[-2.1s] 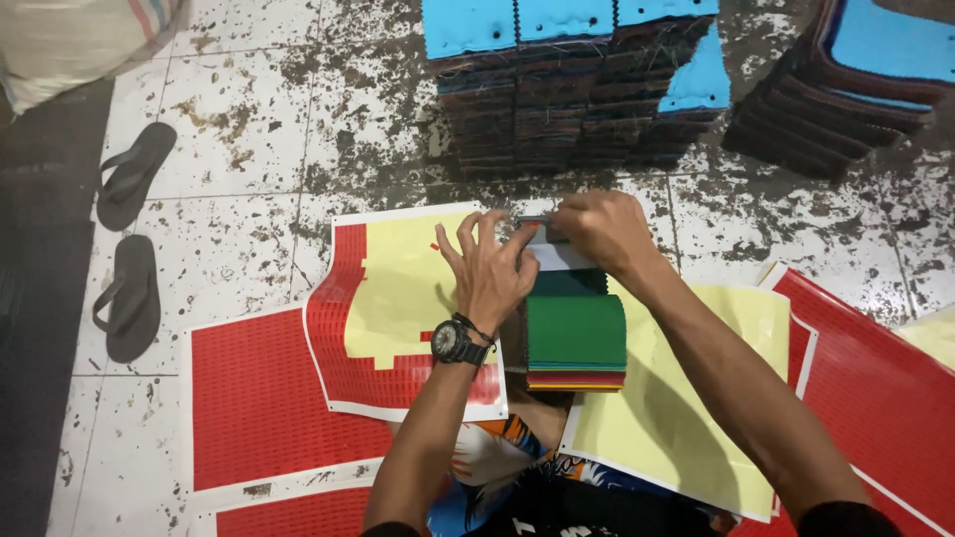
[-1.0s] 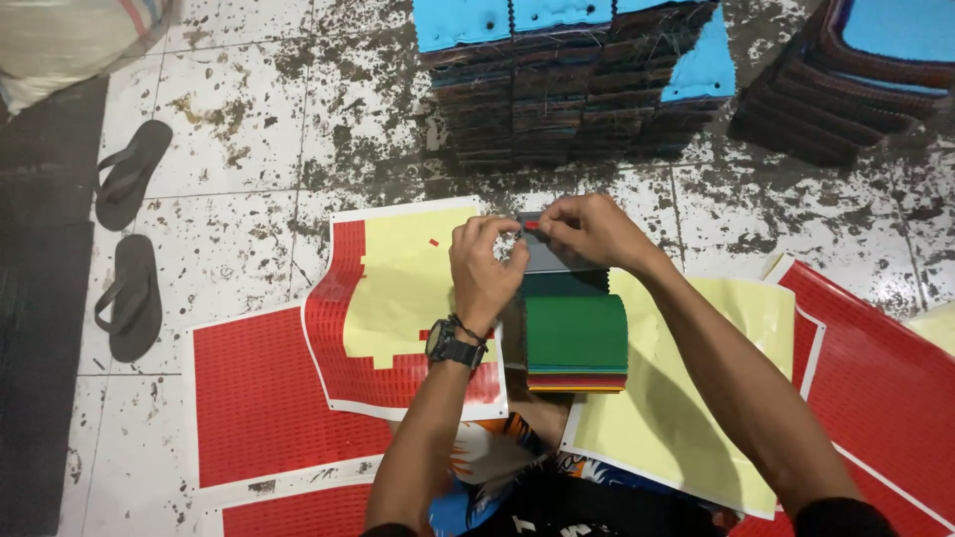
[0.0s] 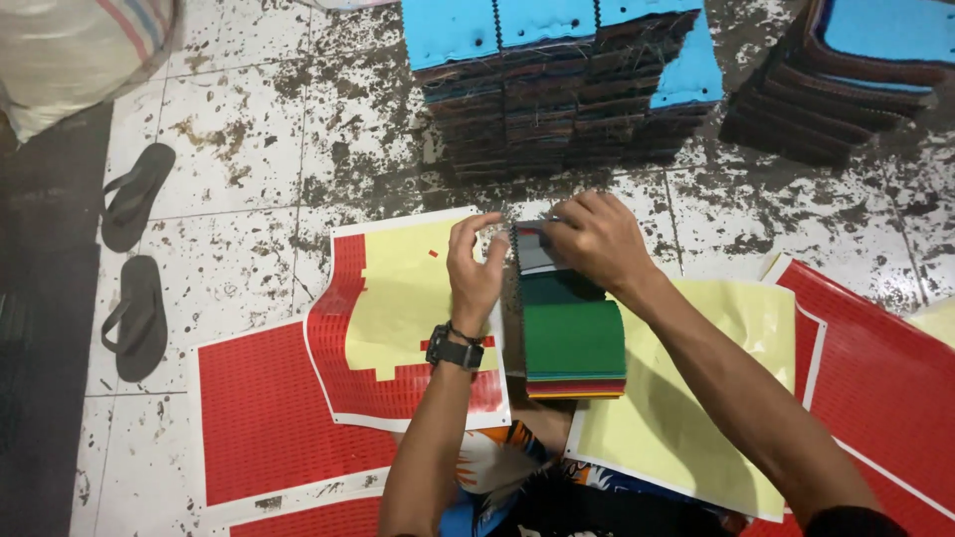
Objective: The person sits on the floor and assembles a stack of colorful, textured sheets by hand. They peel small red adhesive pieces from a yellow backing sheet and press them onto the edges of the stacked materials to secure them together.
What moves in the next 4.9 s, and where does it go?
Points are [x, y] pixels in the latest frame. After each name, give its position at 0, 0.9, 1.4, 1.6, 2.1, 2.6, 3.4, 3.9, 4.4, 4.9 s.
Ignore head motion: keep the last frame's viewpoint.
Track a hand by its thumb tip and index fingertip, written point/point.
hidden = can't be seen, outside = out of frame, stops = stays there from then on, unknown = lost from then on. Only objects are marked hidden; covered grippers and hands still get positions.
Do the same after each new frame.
left hand: [501, 236]/[500, 214] [504, 230]/[504, 226] [516, 255]/[521, 241] [516, 255]/[523, 239] [502, 239]/[504, 221] [522, 194]/[537, 173] [516, 253]/[517, 245] [514, 259]/[524, 236] [518, 241]/[532, 235] [509, 242]/[525, 249]
right hand: [549, 229]/[557, 233] [544, 240]/[540, 241] [535, 234]/[534, 237] [537, 242]/[539, 237] [545, 223]/[553, 230] [539, 264]/[532, 254] [538, 234]/[537, 236] [552, 232]/[551, 213] [568, 279]/[567, 268] [559, 260]/[541, 223]

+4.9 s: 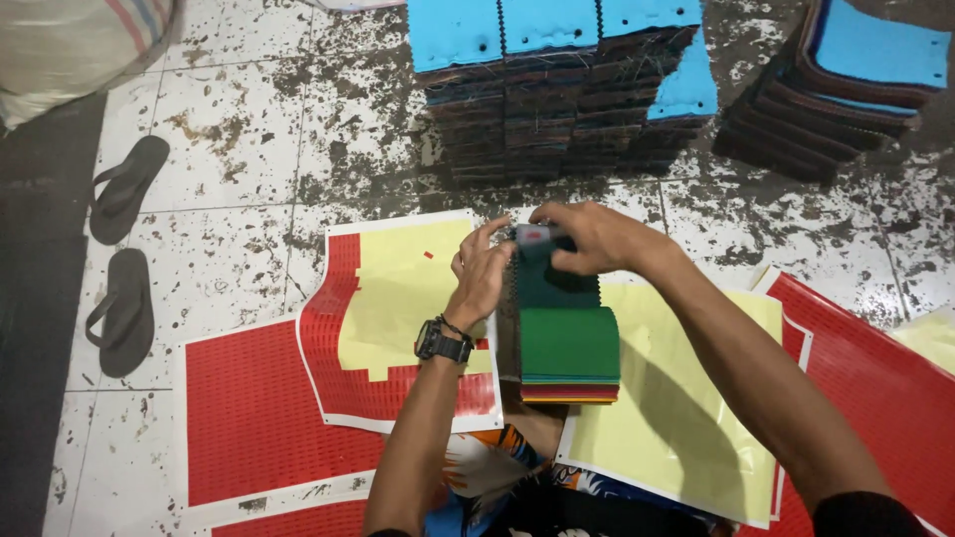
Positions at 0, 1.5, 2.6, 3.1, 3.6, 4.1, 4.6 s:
partly peeled yellow sheet of red stickers: [401, 322] [401, 322] [401, 322] [401, 322] [401, 322] [399, 329] [373, 333]
left hand: [507, 245]/[522, 254] [503, 245]/[531, 243] [506, 249]/[531, 227] [497, 270]/[497, 228] [413, 311]/[408, 288] [409, 404]/[377, 370] [420, 396]/[409, 362]
right hand: [557, 264]/[539, 228] [569, 257]/[559, 248] [634, 271]/[622, 231] [626, 259]/[601, 227] [644, 269]/[661, 224] [438, 385]/[434, 356] [440, 380]/[436, 357]

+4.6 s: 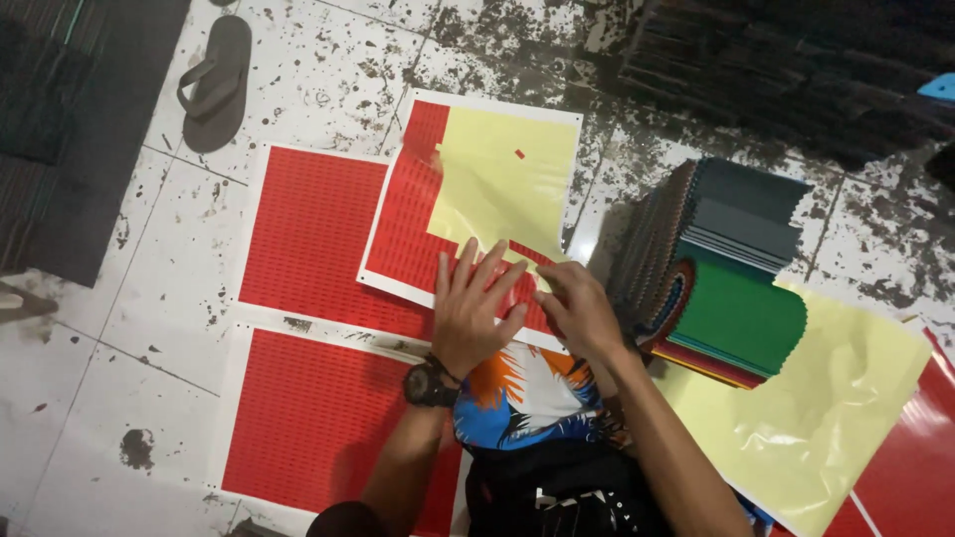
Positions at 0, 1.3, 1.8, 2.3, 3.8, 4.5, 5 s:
partly peeled yellow sheet of red stickers: [475, 218] [490, 219] [487, 215] [494, 217] [497, 205] [499, 215] [503, 212]
left hand: [518, 303]/[521, 263] [532, 286]/[529, 278] [524, 300]/[528, 255] [527, 283]/[500, 240] [543, 285]/[535, 242] [531, 296]/[536, 255] [537, 288]/[495, 233]
right hand: [535, 294]/[537, 270] [536, 286]/[547, 259] [529, 291]/[532, 281] [539, 314]/[527, 274] [536, 294]/[547, 265] [535, 291]/[541, 275] [539, 308]/[540, 275]

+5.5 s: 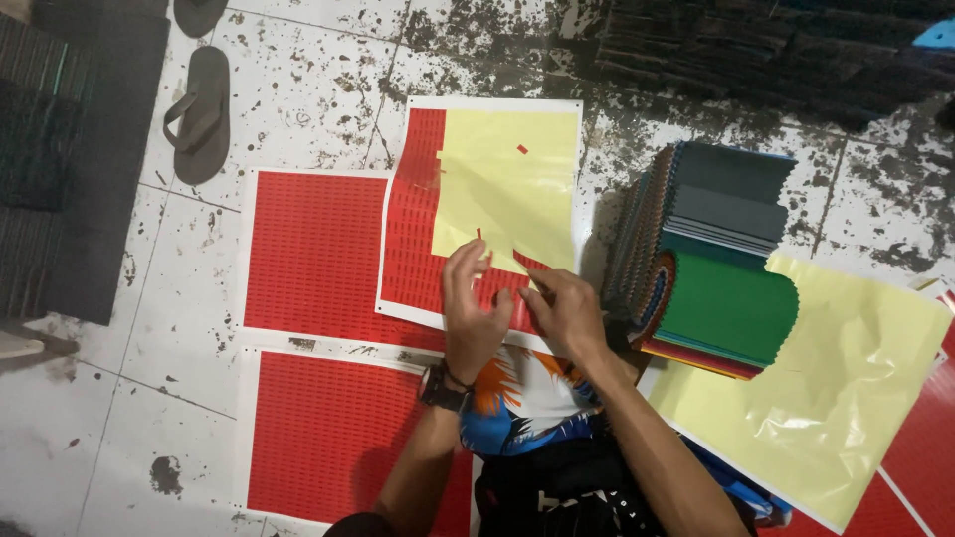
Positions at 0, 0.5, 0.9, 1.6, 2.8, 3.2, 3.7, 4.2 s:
small red sticker: hidden hidden hidden hidden hidden [525, 226] [728, 226] [757, 182]
left hand: [506, 292]/[483, 246] [528, 299]/[489, 247] [503, 287]/[489, 235] [457, 262]/[432, 235] [482, 259]/[451, 221] [426, 246]/[445, 207] [695, 212]/[717, 226] [693, 192]/[696, 169]
right hand: [523, 294]/[527, 276] [535, 308]/[530, 278] [513, 292]/[520, 271] [493, 301]/[499, 290] [517, 280]/[522, 273] [488, 321]/[516, 267] [757, 240]/[756, 220] [770, 193]/[761, 184]

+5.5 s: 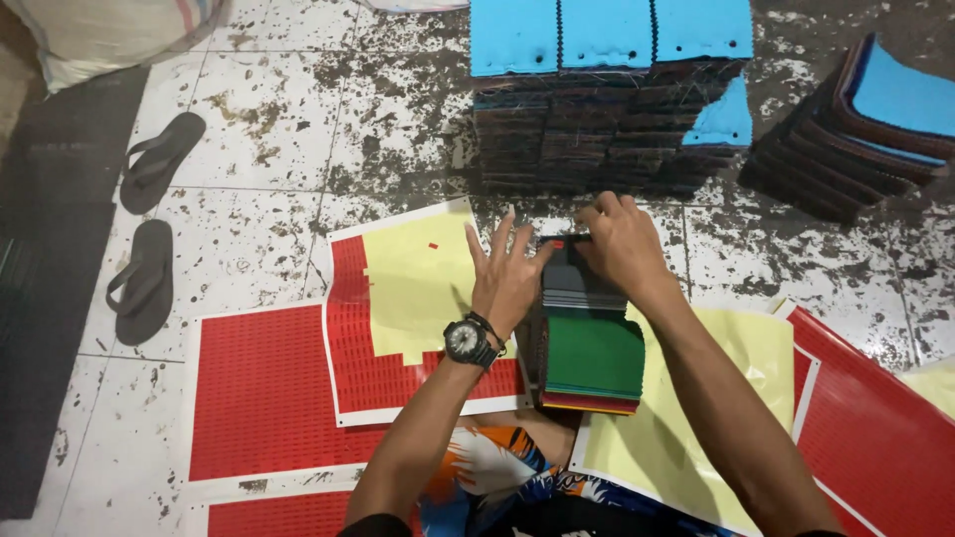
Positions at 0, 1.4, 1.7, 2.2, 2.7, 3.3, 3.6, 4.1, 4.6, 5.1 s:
left hand: [538, 258]/[548, 250] [545, 264]/[542, 259] [543, 268]/[543, 257] [540, 273]/[551, 252] [523, 262]/[527, 215] [534, 261]/[537, 250] [532, 265]/[540, 254] [530, 263]/[547, 255] [511, 265]/[535, 238] [520, 258]/[523, 214]
right hand: [583, 247]/[582, 226] [568, 252]/[565, 253] [566, 251]/[562, 253] [577, 247]/[575, 232] [570, 289]/[568, 274] [566, 251]/[561, 252] [563, 251]/[560, 252] [572, 255]/[572, 235] [579, 240]/[578, 243] [573, 275]/[566, 263]

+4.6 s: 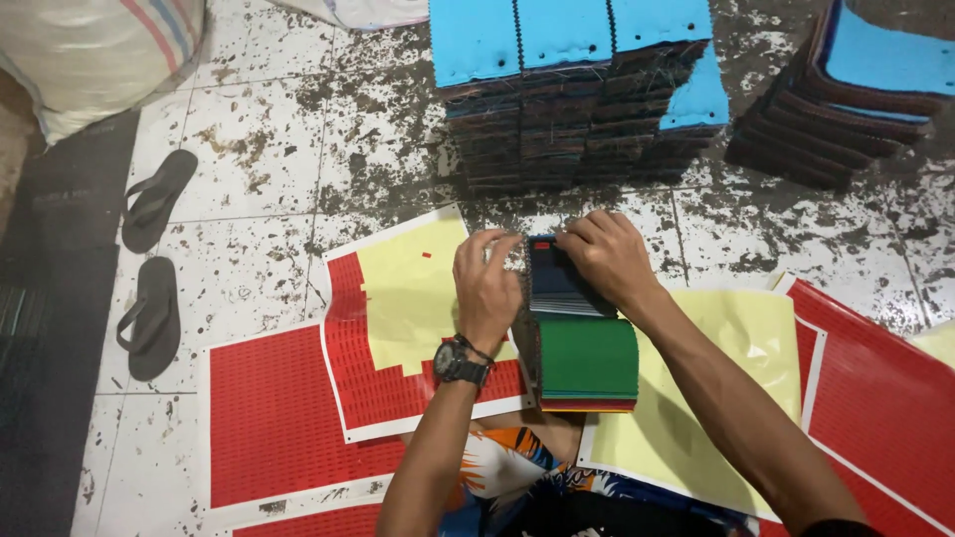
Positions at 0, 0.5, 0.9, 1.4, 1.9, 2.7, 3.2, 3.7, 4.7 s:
left hand: [497, 269]/[518, 240] [504, 261]/[503, 218] [510, 262]/[514, 220] [510, 269]/[528, 253] [519, 265]/[540, 254] [507, 227]/[520, 202] [505, 214]/[522, 204] [526, 266]/[528, 261] [524, 271]/[535, 254]
right hand: [562, 238]/[562, 241] [557, 273]/[550, 262] [555, 260]/[554, 262] [551, 251]/[550, 252] [554, 256]/[558, 255] [557, 298]/[549, 283] [556, 268]/[551, 265] [551, 255]/[547, 253] [566, 240]/[571, 248]

